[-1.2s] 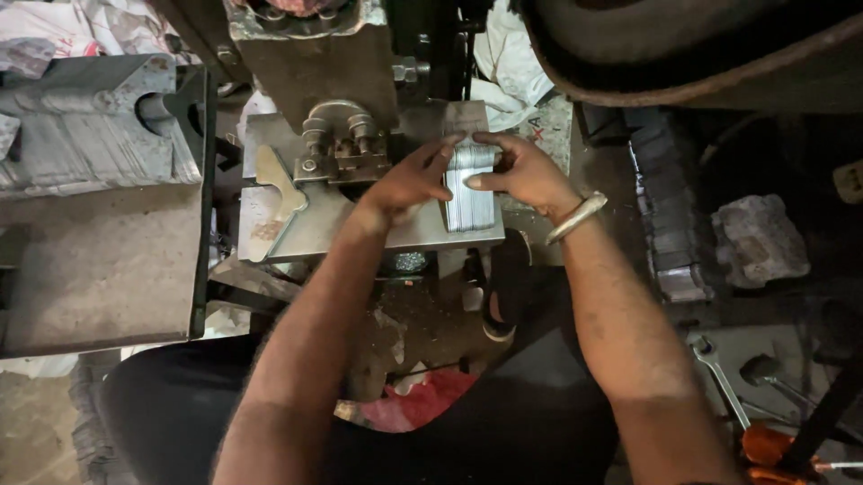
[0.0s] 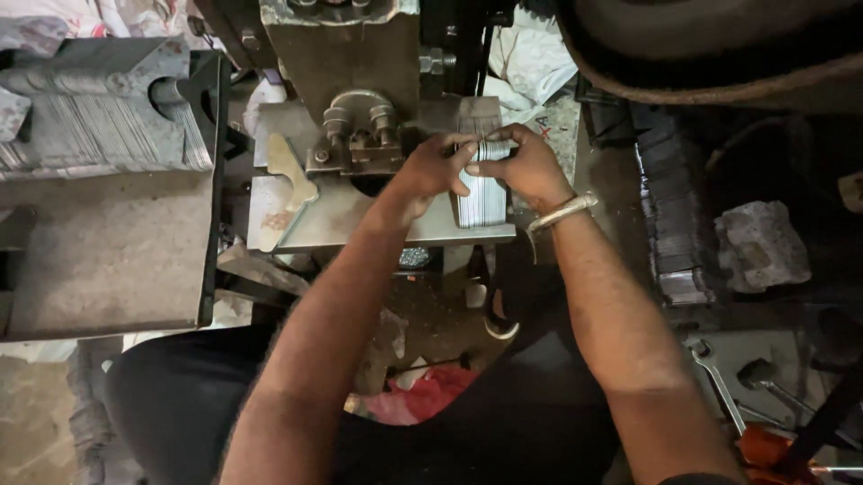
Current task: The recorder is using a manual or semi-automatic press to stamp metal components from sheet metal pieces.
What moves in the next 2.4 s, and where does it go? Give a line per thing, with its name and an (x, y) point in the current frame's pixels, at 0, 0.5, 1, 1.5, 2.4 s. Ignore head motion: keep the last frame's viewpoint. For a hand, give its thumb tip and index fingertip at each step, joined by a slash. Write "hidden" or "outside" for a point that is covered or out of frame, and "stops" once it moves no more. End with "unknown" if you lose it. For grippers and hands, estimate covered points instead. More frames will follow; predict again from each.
stack of sheet metal plates: (480, 175) (484, 172) (475, 155) (479, 164) (485, 163)
left hand: (478, 147)/(477, 140) (482, 167)/(491, 138) (444, 153)/(451, 139) (359, 395)/(388, 342) (388, 319)/(399, 297)
right hand: (470, 169)/(488, 139) (468, 165)/(503, 128) (450, 155)/(502, 143) (461, 159)/(511, 142) (467, 146)/(515, 142)

